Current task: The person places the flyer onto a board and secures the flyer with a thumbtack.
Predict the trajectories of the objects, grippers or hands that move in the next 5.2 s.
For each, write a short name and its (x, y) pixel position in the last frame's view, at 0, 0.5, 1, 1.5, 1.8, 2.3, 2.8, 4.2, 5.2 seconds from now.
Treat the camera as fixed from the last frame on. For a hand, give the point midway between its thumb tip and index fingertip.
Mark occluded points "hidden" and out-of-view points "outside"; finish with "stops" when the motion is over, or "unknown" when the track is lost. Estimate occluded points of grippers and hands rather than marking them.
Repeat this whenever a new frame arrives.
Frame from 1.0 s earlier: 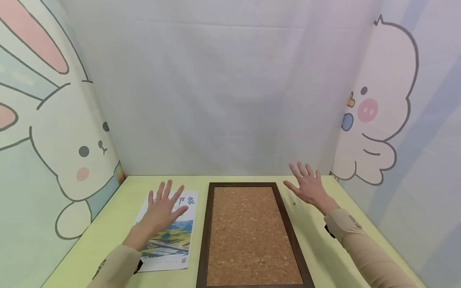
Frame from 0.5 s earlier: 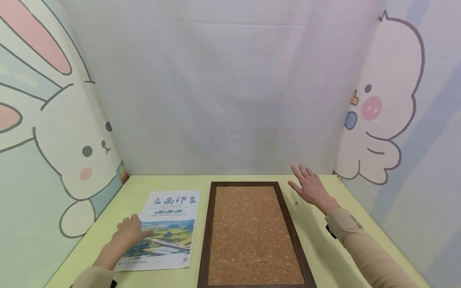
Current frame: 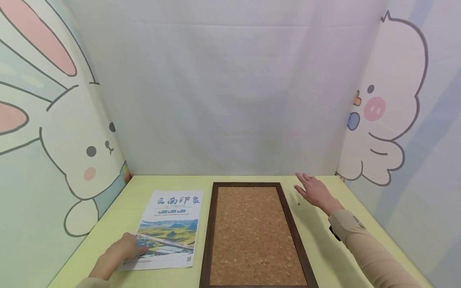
landscape travel flyer: (168, 227) (172, 228) (171, 224) (174, 206) (181, 202) (197, 201) (214, 205) (252, 228) (250, 229)
small thumbtack: (299, 203) (299, 203) (298, 203) (298, 203) (298, 203) (299, 203) (298, 203) (299, 202) (284, 190)
left hand: (134, 251) (139, 250) (134, 238) (141, 221) (149, 217) (167, 217) (185, 220) (227, 238) (239, 255)
right hand: (299, 183) (301, 200) (300, 205) (300, 206) (300, 207) (301, 207) (300, 207) (301, 206) (287, 192)

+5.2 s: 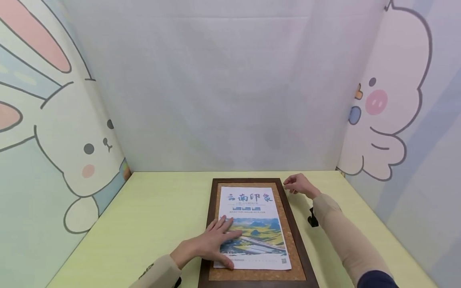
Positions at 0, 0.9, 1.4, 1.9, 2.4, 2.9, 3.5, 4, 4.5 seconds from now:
small thumbtack: (284, 186) (258, 181) (252, 182) (247, 186) (246, 187) (246, 187) (246, 187) (246, 187) hidden
right hand: (286, 188) (260, 182) (253, 183) (248, 187) stops

